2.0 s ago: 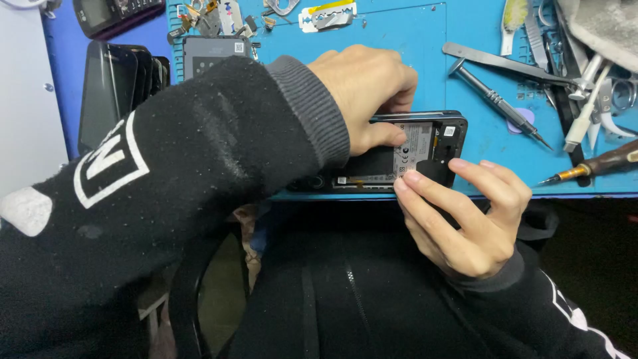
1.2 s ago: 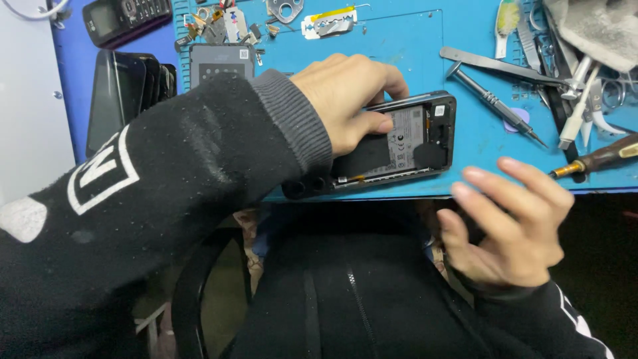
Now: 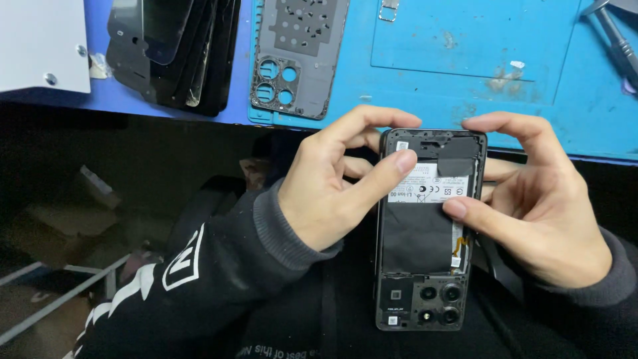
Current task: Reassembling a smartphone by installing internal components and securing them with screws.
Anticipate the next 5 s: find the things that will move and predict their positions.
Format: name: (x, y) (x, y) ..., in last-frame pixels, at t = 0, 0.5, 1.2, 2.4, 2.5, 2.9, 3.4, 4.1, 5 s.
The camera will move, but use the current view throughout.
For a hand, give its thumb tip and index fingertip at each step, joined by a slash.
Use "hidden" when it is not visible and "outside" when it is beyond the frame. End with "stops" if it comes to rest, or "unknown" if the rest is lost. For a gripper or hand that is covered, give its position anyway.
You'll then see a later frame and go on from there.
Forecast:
opened smartphone with exposed battery: (429, 229) (432, 241) (440, 245) (440, 248) (440, 248) (436, 250) (433, 255) (432, 256) (427, 250)
left hand: (406, 162)/(415, 125) (411, 164)/(424, 142) (421, 152)/(442, 140) (426, 161)/(453, 142) (424, 161)/(450, 136) (419, 158)/(433, 133) (442, 157)/(426, 171) (458, 174)/(433, 172) (407, 162)/(419, 158)
right hand: (457, 203)/(474, 128) (463, 216)/(481, 143) (512, 160)/(491, 153) (510, 159)/(498, 155) (513, 157)/(495, 146) (488, 156)/(484, 162) (485, 167)/(488, 171) (480, 168)/(485, 169) (493, 158)/(472, 161)

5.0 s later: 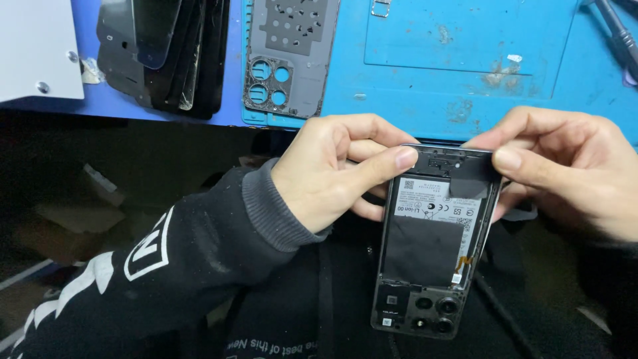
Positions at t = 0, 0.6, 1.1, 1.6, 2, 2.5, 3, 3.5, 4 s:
opened smartphone with exposed battery: (429, 245) (428, 248) (427, 248) (422, 248) (421, 246) (421, 236) (421, 238) (471, 195) (453, 205)
left hand: (408, 157)/(420, 151) (413, 154)/(424, 136) (443, 174)/(431, 164) (443, 164)/(441, 159) (448, 162)/(427, 167) (376, 155)/(398, 138) (386, 152)/(401, 154) (394, 82)/(419, 59) (387, 79)/(426, 60)
right hand: (499, 150)/(476, 152) (488, 157)/(475, 157) (490, 163)/(476, 161) (494, 163)/(480, 144) (490, 157)/(492, 161) (486, 148)/(474, 148) (478, 166)/(464, 136) (519, 96)/(493, 67) (518, 101)/(497, 71)

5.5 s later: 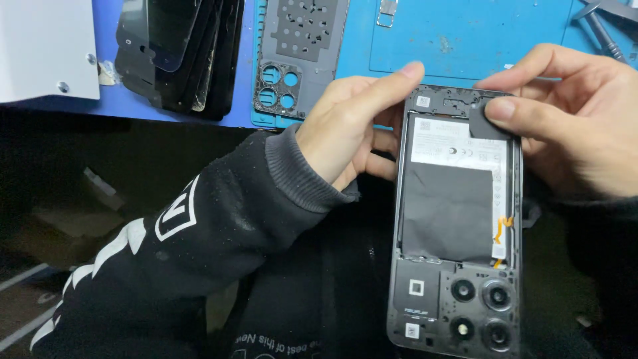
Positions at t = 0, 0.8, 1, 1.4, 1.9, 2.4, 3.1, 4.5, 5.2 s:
opened smartphone with exposed battery: (459, 212) (518, 186) (476, 205) (446, 224) (455, 233) (454, 232) (457, 230) (466, 154) (463, 152)
left hand: (411, 66)/(444, 107) (417, 68)/(447, 113) (428, 93)/(430, 128) (455, 153)/(429, 168) (459, 155)/(427, 178) (447, 135)/(421, 165) (457, 147)/(426, 173) (417, 95)/(438, 84) (413, 91)/(435, 71)
right hand: (494, 108)/(488, 93) (517, 80)/(497, 78) (503, 96)/(499, 82) (483, 146)/(472, 137) (480, 148)/(475, 142) (520, 117)/(473, 113) (505, 131)/(497, 127) (545, 105)/(519, 80) (532, 112)/(503, 95)

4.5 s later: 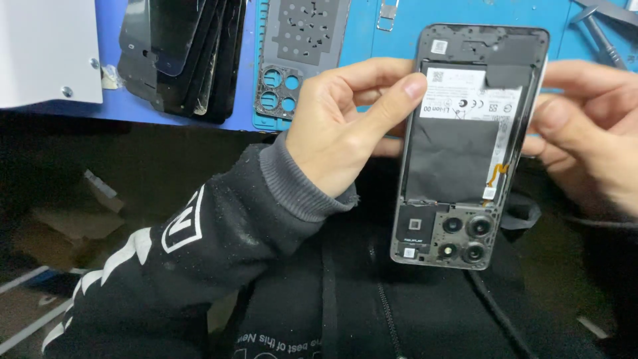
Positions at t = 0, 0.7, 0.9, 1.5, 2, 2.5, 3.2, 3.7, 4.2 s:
opened smartphone with exposed battery: (465, 150) (462, 147) (465, 148) (481, 135) (479, 136) (538, 115) (485, 98) (474, 108) (482, 103)
left hand: (414, 90)/(435, 79) (411, 86)/(432, 66) (415, 87)/(435, 72) (417, 102)/(438, 95) (426, 116)/(440, 103) (374, 87)/(414, 58) (409, 102)/(390, 33) (394, 162)/(361, 18) (384, 157)/(435, 22)
right hand: (543, 98)/(516, 74) (530, 106)/(501, 90) (534, 107)/(500, 91) (557, 100)/(522, 80) (547, 102)/(514, 85) (602, 110)/(568, 76) (538, 153)/(552, 100) (596, 179)/(586, 121) (581, 149)/(568, 164)

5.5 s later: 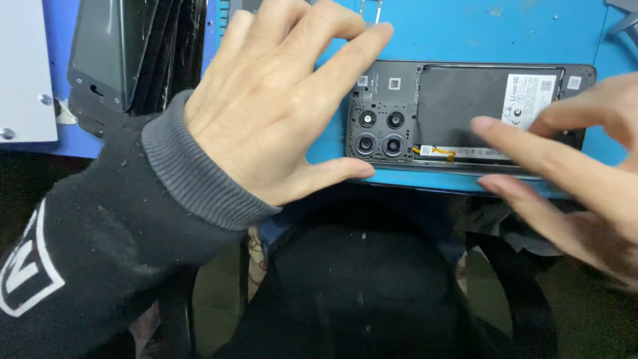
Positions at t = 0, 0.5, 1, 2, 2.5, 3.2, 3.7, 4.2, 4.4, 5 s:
opened smartphone with exposed battery: (469, 115) (467, 123) (465, 124) (468, 117) (475, 115) (463, 126) (452, 128) (451, 127) (453, 128) (459, 131)
left hand: (358, 171)/(378, 25) (353, 170)/(372, 47) (361, 181)/(367, 50) (395, 168)/(417, 50) (372, 173)/(422, 51) (374, 179)/(419, 64) (373, 172)/(407, 68) (379, 168)/(410, 66) (379, 166)/(406, 65) (369, 172)/(404, 69)

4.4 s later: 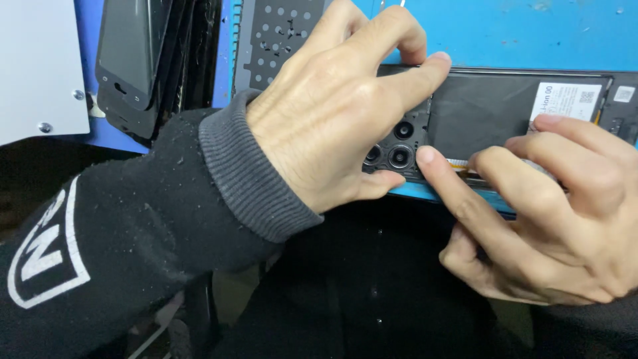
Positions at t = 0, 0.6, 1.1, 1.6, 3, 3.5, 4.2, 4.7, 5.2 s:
opened smartphone with exposed battery: (488, 130) (496, 134) (501, 139) (505, 141) (510, 141) (504, 136) (496, 132) (489, 130) (491, 129)
left hand: (401, 167)/(439, 58) (389, 173)/(435, 62) (393, 175)/(444, 65) (395, 184)/(469, 71) (395, 198)/(456, 69) (390, 187)/(446, 60) (401, 173)/(418, 74) (396, 170)/(419, 73) (398, 151)/(423, 89)
right hand: (466, 219)/(427, 170) (544, 225)/(531, 171) (477, 230)/(493, 135) (435, 253)/(450, 148) (466, 224)/(431, 156) (468, 215)/(432, 148) (507, 199)/(462, 152) (483, 212)/(432, 167) (472, 220)/(434, 172)

